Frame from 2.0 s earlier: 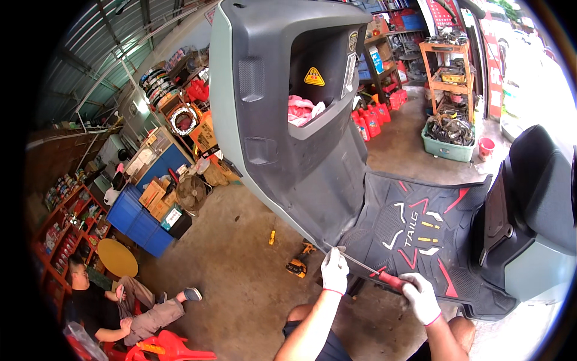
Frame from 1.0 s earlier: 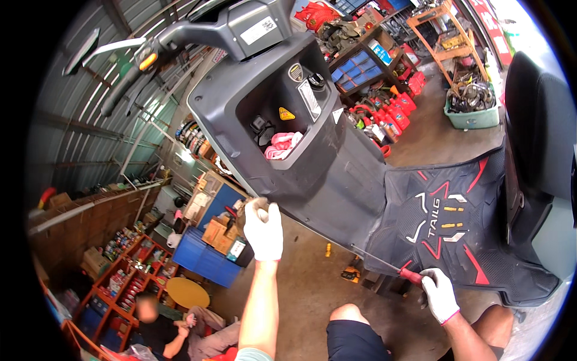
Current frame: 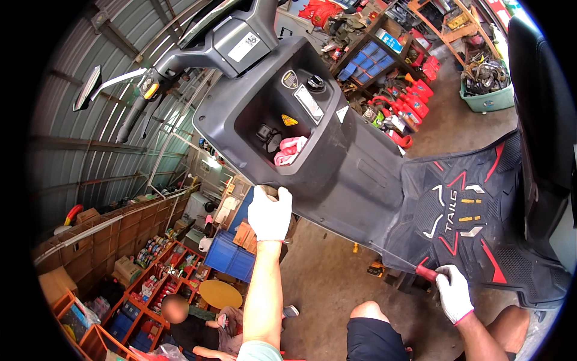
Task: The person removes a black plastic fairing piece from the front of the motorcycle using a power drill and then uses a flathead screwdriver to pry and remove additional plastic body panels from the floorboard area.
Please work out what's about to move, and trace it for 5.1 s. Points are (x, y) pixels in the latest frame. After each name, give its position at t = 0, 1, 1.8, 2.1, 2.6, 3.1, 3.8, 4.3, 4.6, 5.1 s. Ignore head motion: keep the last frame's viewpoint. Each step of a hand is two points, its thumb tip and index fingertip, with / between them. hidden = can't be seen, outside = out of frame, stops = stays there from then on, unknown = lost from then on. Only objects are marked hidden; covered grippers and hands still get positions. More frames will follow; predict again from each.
red-handled screwdriver: (413, 266) (418, 264) (416, 264) (416, 264) (416, 263) (415, 262) (415, 263) (418, 263) (426, 254) (428, 252)
left hand: (282, 189)/(274, 194) (413, 256)/(424, 264) (413, 259)/(425, 262) (414, 260)/(425, 262) (417, 260)/(426, 262) (377, 259)/(376, 252) (373, 247)/(374, 251) (371, 247)/(374, 248) (371, 247)/(368, 241) (375, 248)/(373, 247)
right hand: (440, 277)/(437, 275) (438, 277)/(444, 264) (442, 277)/(444, 263) (444, 270)/(445, 260) (443, 275)/(441, 270) (440, 277)/(441, 264) (442, 279)/(441, 268) (448, 283)/(443, 276) (453, 279)/(452, 270) (456, 279)/(455, 269)

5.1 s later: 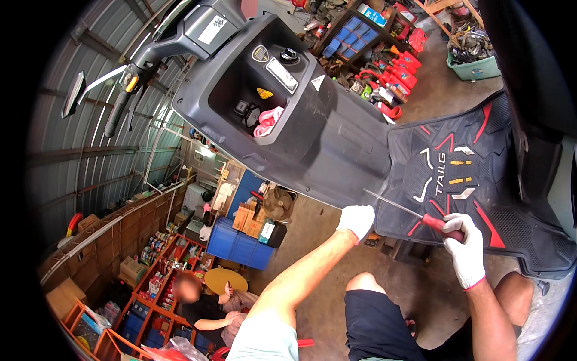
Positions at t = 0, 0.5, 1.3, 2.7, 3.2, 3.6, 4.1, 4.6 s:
red-handled screwdriver: (418, 216) (421, 214) (411, 228) (408, 229) (407, 229) (407, 226) (423, 222) (445, 200)
left hand: (367, 217)/(364, 215) (369, 211)/(367, 212) (360, 207)/(356, 208) (366, 205)/(364, 206) (367, 206)/(366, 207) (366, 209)/(364, 210) (373, 206)/(371, 204) (385, 210)/(386, 213)
right hand: (450, 244)/(449, 233) (452, 243)/(451, 230) (436, 241)/(436, 232) (433, 243)/(435, 233) (436, 242)/(435, 230) (435, 242)/(436, 228) (452, 233)/(452, 221) (486, 206)/(484, 199)

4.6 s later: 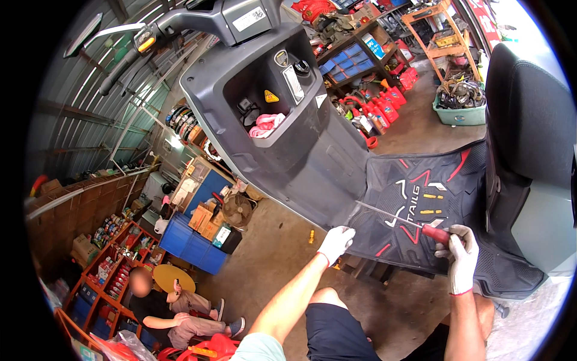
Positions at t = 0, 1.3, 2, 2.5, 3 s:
red-handled screwdriver: (417, 227) (348, 228) (346, 214) stops
left hand: (354, 231)/(354, 234) (303, 206)/(311, 203) (348, 214)/(361, 209) stops
right hand: (453, 235)/(452, 229) (383, 250)/(383, 235) (380, 236)/(375, 210) (377, 233)/(369, 205) (376, 229)/(373, 206)

